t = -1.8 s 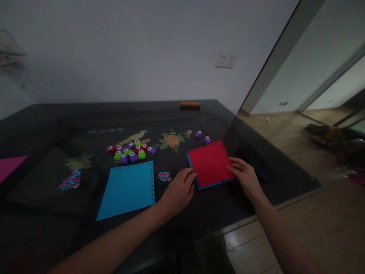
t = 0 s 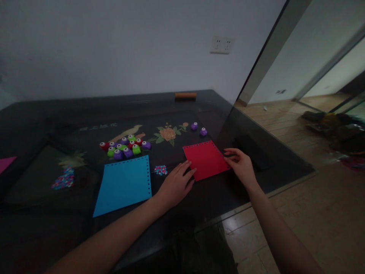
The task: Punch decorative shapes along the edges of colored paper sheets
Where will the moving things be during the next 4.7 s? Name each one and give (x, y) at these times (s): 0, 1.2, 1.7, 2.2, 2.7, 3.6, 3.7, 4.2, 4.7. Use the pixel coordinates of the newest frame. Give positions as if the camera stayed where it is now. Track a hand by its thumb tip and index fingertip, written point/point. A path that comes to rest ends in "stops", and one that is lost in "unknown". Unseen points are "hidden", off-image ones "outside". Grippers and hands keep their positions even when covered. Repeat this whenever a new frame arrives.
blue paper sheet: (125, 183) (125, 183) (125, 183) (125, 183) (125, 183) (125, 182) (125, 181) (122, 180) (118, 173)
left hand: (192, 181)/(196, 170) (191, 180)/(200, 171) (113, 157)/(120, 153) (115, 163)/(120, 158) (124, 176)/(124, 159) (124, 177)/(122, 160) (124, 177)/(121, 161) (115, 167)/(111, 160) (107, 157)/(110, 156)
right hand: (224, 157)/(224, 151) (226, 155)/(224, 153) (206, 144)/(204, 143) (148, 157)/(147, 151) (144, 168)/(143, 156) (144, 168)/(147, 162) (144, 168)/(148, 163) (143, 164)/(148, 164) (142, 154)/(146, 155)

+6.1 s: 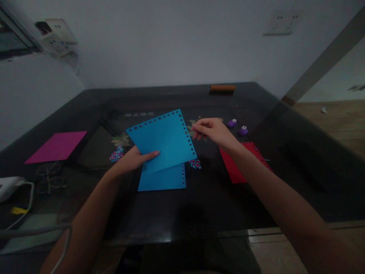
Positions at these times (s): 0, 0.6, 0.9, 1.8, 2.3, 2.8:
blue paper sheet: (164, 142) (132, 122) (134, 123) (136, 124) (165, 136) (169, 141)
purple craft punch: (165, 141) (165, 141) (167, 139) (175, 133) (211, 147) (208, 153)
left hand: (159, 152)/(157, 139) (140, 133)/(136, 135) (141, 134)/(136, 136) (145, 136)/(139, 135) (172, 152)/(168, 157) (177, 160)/(170, 171)
right hand: (192, 126)/(192, 133) (172, 138)/(174, 143) (163, 141)/(167, 135) (171, 136)/(173, 132) (206, 155)/(207, 143) (208, 155)/(205, 148)

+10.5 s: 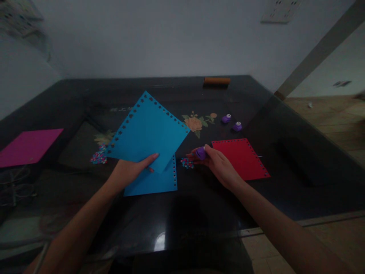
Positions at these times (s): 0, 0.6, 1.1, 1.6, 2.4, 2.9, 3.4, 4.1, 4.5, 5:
blue paper sheet: (149, 132) (152, 133) (152, 133) (151, 134) (153, 137) (153, 137) (154, 139) (157, 141) (159, 142) (162, 141)
purple craft punch: (201, 153) (196, 160) (196, 162) (200, 157) (207, 149) (214, 137) (233, 107) (218, 120) stops
left hand: (155, 155)/(153, 147) (157, 156)/(152, 150) (157, 156)/(153, 151) (157, 156)/(153, 153) (158, 156)/(153, 160) (158, 155)/(156, 156) (159, 157)/(154, 160) (161, 158)/(155, 163) (163, 161)/(159, 163) (163, 160)/(155, 164)
right hand: (205, 144)/(194, 153) (197, 154)/(191, 159) (196, 158)/(192, 162) (196, 158)/(192, 152) (201, 158)/(202, 144) (209, 143)/(209, 131) (228, 110)/(231, 106) (214, 123)/(218, 118) (217, 124)/(220, 120) (223, 135)/(221, 134)

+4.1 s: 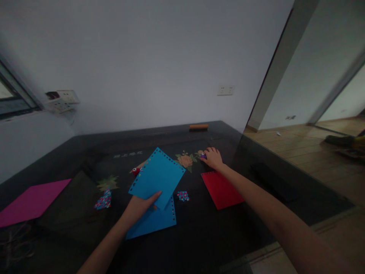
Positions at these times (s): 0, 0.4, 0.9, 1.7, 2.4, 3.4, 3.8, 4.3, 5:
blue paper sheet: (158, 177) (159, 178) (162, 177) (180, 187) (185, 186) (231, 177) (227, 181) (226, 183) (225, 186)
left hand: (161, 191)/(156, 197) (163, 193)/(159, 196) (163, 193)/(156, 199) (171, 199)/(160, 210) (171, 195)/(163, 207) (214, 200)/(214, 202) (208, 200)/(210, 190) stops
right hand: (200, 158)/(203, 154) (203, 158)/(204, 155) (207, 167)/(205, 166) (200, 184)/(201, 182) (202, 185)/(204, 183) (240, 174)/(241, 173) (236, 178)/(238, 174) (235, 179)/(235, 173) (238, 176)/(238, 172)

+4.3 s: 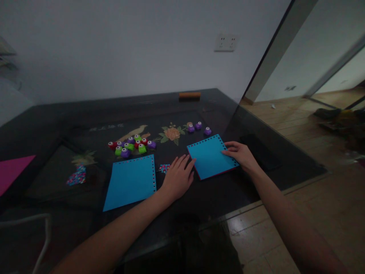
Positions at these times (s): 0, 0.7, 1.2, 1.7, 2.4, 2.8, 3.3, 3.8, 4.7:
left hand: (192, 172)/(195, 160) (191, 172)/(196, 162) (192, 172)/(195, 161) (192, 172)/(196, 161) (192, 172)/(196, 161) (192, 172)/(195, 161) (191, 172)/(195, 161) (191, 173)/(197, 161) (104, 167)/(110, 163)
right hand: (221, 152)/(223, 145) (225, 148)/(226, 145) (225, 150)/(225, 147) (224, 150)/(224, 147) (223, 146)/(223, 145) (223, 147)/(223, 145) (223, 148)/(222, 145) (223, 148)/(222, 145) (226, 165)/(227, 155)

